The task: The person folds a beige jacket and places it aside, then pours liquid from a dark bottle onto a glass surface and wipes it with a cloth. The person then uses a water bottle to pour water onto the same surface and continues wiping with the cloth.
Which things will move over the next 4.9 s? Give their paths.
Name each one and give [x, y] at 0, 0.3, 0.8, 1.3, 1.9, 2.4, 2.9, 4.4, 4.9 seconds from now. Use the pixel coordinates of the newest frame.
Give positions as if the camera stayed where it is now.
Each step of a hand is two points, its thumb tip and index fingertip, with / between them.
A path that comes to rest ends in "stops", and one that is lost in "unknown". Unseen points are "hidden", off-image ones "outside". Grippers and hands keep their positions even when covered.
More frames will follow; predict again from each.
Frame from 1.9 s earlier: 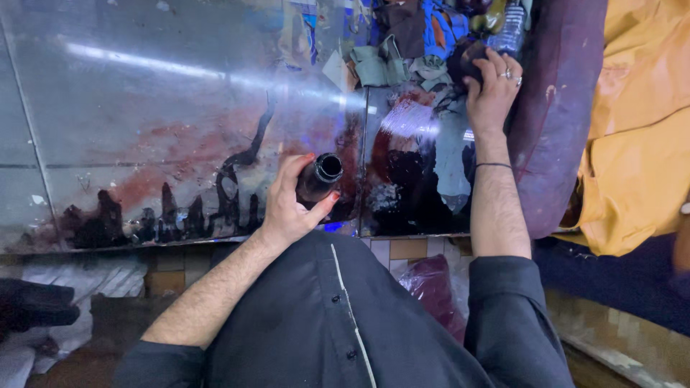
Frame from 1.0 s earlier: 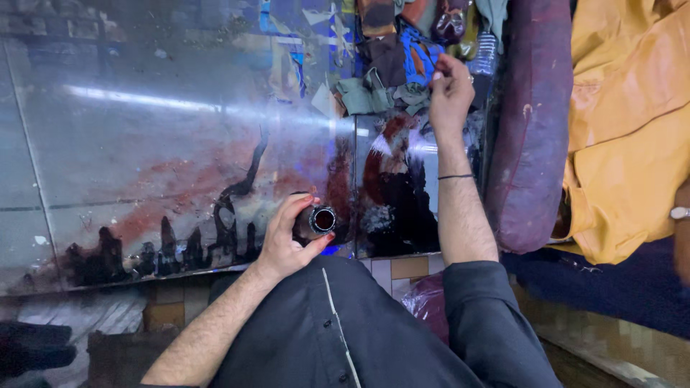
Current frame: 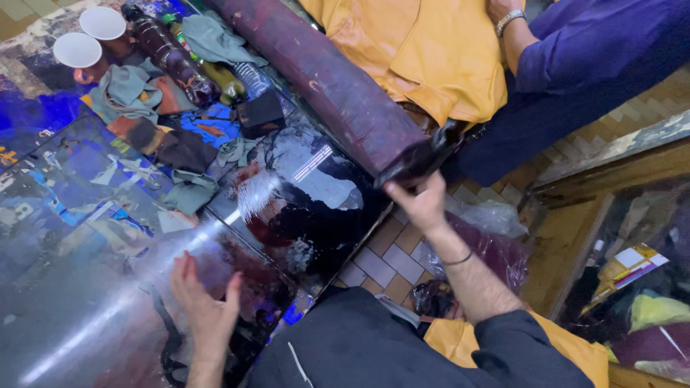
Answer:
dark glass bottle: [418, 160] [498, 64] [531, 56] [551, 45] [550, 69] [541, 76] [537, 69] hidden hidden
grey-green cloth with orange stain: [124, 92] [124, 92] [124, 92] [124, 92] [124, 92] [124, 92] [124, 92] [169, 126] [317, 135]
left hand: [238, 278]/[189, 258] [157, 308]/[101, 316] [140, 345]/[88, 354] [146, 341]/[100, 346] [147, 317]/[99, 320] [152, 309]/[105, 311] [155, 311]/[107, 312] [182, 360]/[139, 365] [181, 341]/[143, 343]
right hand: [388, 187]/[400, 167] [468, 94]/[493, 71] [500, 82]/[520, 62] [514, 63]/[537, 47] [517, 83]/[542, 70] [514, 82]/[536, 72] [518, 76]/[549, 53] [171, 117]/[166, 110] [321, 124]/[300, 124]

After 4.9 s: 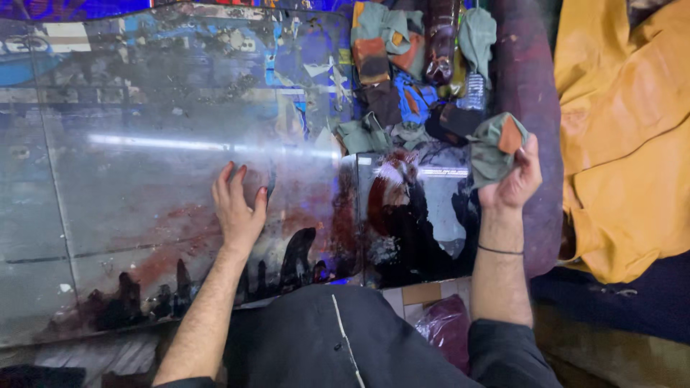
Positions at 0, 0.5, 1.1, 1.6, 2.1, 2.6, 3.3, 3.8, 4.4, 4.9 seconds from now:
grey-green cloth with orange stain: [496, 145] [480, 245] [449, 219] [411, 167] [330, 83] [331, 20] stops
grey-green cloth: [361, 135] [380, 122] [363, 101] [378, 89] [378, 89] [378, 89] [364, 85] [360, 103] stops
dark brown cloth: [383, 103] [383, 103] [383, 103] [383, 103] [386, 76] [388, 78] [465, 176] [461, 193] [453, 198] [453, 198]
clear water bottle with blue cap: [472, 91] [472, 91] [472, 91] [472, 91] [472, 91] [472, 91] [472, 91] [472, 91] [490, 76] [494, 159]
left hand: [264, 191]/[245, 168] [365, 144]/[370, 123] [349, 122]/[350, 114] [355, 121]/[346, 98] [327, 77]/[324, 52] [377, 63]/[359, 32] [371, 90]/[367, 68] [488, 64]/[500, 54] [492, 63]/[495, 41] [492, 80]/[494, 57]
right hand: [529, 143]/[512, 127] [507, 236]/[502, 229] [459, 211]/[468, 201] [420, 162]/[426, 150] [383, 84]/[403, 57] [392, 90]/[402, 73] [478, 185]/[484, 172] [473, 181]/[497, 166] [502, 81]/[522, 81] [504, 190]/[519, 174]

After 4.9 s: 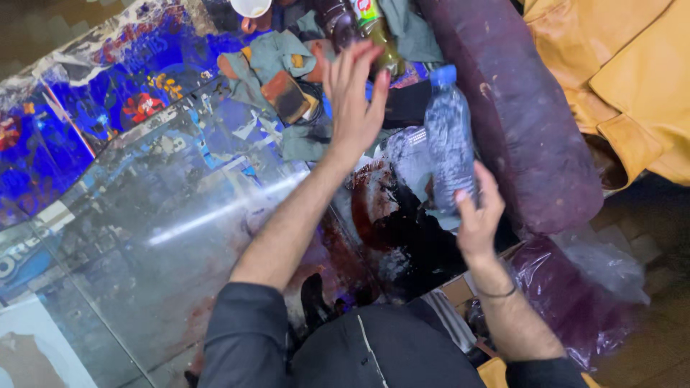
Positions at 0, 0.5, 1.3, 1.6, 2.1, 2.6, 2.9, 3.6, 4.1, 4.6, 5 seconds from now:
grey-green cloth: [304, 142] [304, 142] [304, 142] [304, 142] [304, 142] [287, 141] [309, 138] stops
small grey-green rag: [360, 135] [360, 135] [339, 132] [337, 117] [337, 122] [365, 123] stops
clear water bottle with blue cap: [450, 140] [301, 282] [285, 315] [279, 328] [275, 320] [278, 319] [292, 306] [301, 316] [295, 328] [289, 322] [280, 322]
left hand: [387, 81]/[378, 55] [319, 296]/[283, 270] [285, 340]/[243, 322] [276, 356]/[232, 339] [271, 352]/[226, 337] [275, 354]/[233, 338] [281, 349]/[242, 333] [281, 368]/[258, 335] [280, 375]/[267, 339] [289, 365]/[268, 329] [287, 357]/[257, 350]
right hand: [457, 187]/[470, 159] [394, 159]/[391, 127] [331, 147]/[329, 144] [325, 127]/[322, 125] [309, 150]/[310, 142] [272, 179]/[274, 167] [260, 325]/[243, 312] [271, 368]/[254, 348] [282, 368]/[269, 344] [313, 331]/[316, 300] [405, 217]/[400, 192]

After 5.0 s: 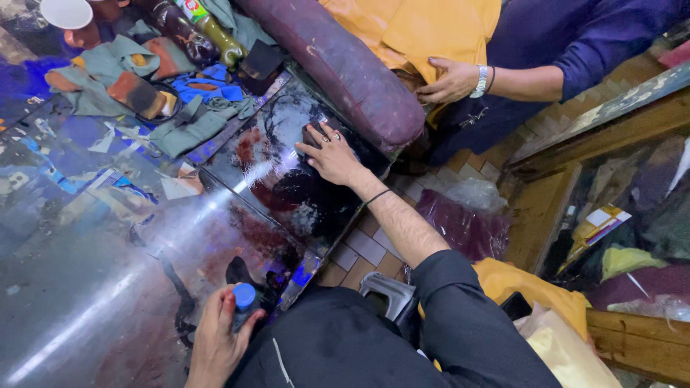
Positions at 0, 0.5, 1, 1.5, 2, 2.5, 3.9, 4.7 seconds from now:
dark brown cloth: [316, 136] [317, 141] [374, 182] [336, 182] [344, 186] [354, 184] [278, 162] [259, 139]
clear water bottle with blue cap: [241, 307] [246, 307] [251, 298] [255, 273] [248, 216] [232, 196] outside outside
left hand: [261, 314]/[225, 293] [269, 311]/[238, 290] [274, 306]/[247, 280] [276, 283]/[255, 248] [281, 191]/[277, 151] [274, 179]/[283, 145] outside [113, 387]/outside
right hand: [312, 163]/[298, 143] [327, 142]/[316, 129] [381, 168]/[379, 153] [338, 195]/[342, 173] [342, 212]/[335, 190] [346, 205]/[348, 178] [266, 173]/[264, 146] [256, 155]/[247, 132]

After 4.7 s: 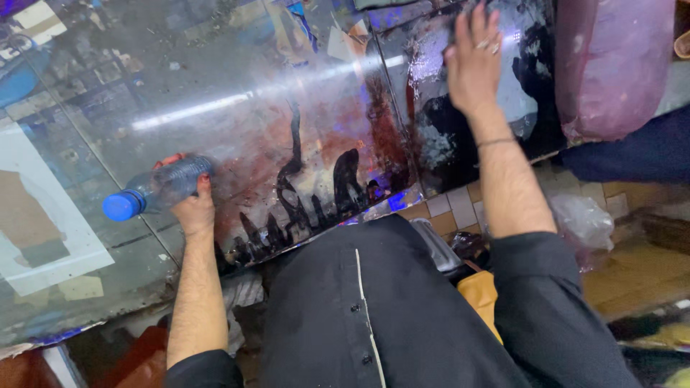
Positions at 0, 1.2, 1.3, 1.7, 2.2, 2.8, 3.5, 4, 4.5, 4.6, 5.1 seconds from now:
dark brown cloth: [466, 32] [472, 49] [441, 51] [429, 60] [438, 83] [432, 135] hidden hidden [515, 134] [498, 91] [465, 150]
clear water bottle with blue cap: [164, 185] [180, 201] [177, 201] [171, 202] [165, 199] [175, 192] [160, 201] [162, 193] [157, 191] [152, 194] [150, 190]
left hand: [208, 177]/[161, 163] [223, 190]/[179, 178] [222, 189]/[182, 177] [217, 191]/[173, 181] [208, 195]/[158, 182] [201, 197]/[160, 183] [201, 198]/[151, 187] [201, 195]/[149, 183] [196, 190]/[142, 180] [193, 188]/[138, 178] [188, 185]/[136, 178]
right hand: [450, 50]/[463, 16] [451, 64]/[464, 31] [430, 77]/[434, 46] [416, 96]/[411, 64] [422, 121]/[424, 90] [424, 156]/[428, 123] [441, 61]/[444, 30] [449, 69]/[452, 39] [492, 138]/[515, 113] [474, 97]/[492, 66] [458, 168]/[464, 139]

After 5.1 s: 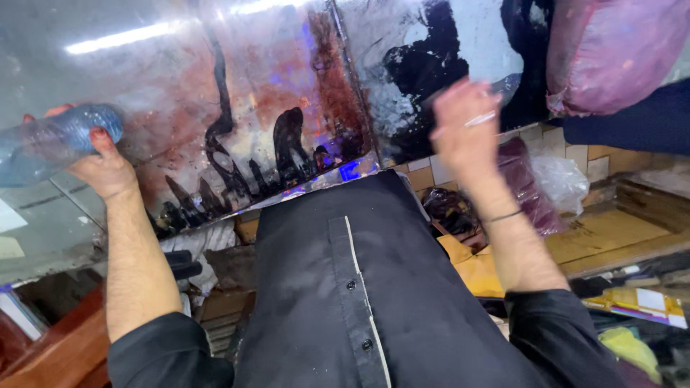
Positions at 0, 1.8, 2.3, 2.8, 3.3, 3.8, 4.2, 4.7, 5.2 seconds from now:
dark brown cloth: [444, 101] outside [245, 85] [305, 76] [360, 69] [333, 117] [359, 106] [343, 105] hidden
clear water bottle with blue cap: [54, 143] outside [8, 170] [22, 154] [40, 147] [123, 101] [218, 69] [147, 93] outside
left hand: [106, 137]/[32, 126] [77, 164]/[6, 133] [82, 163]/[7, 132] [54, 169]/outside [36, 147]/outside [146, 95]/[114, 32] [238, 68]/[265, 18] [167, 84]/[131, 20] [3, 177]/outside
right hand: [435, 123]/[444, 87] [136, 33]/outside [205, 138]/[228, 84] [297, 32]/[321, 25] [324, 88]/[348, 50] [301, 147]/[318, 110] [317, 124]/[343, 92] [297, 123]/[329, 88] [192, 1]/outside

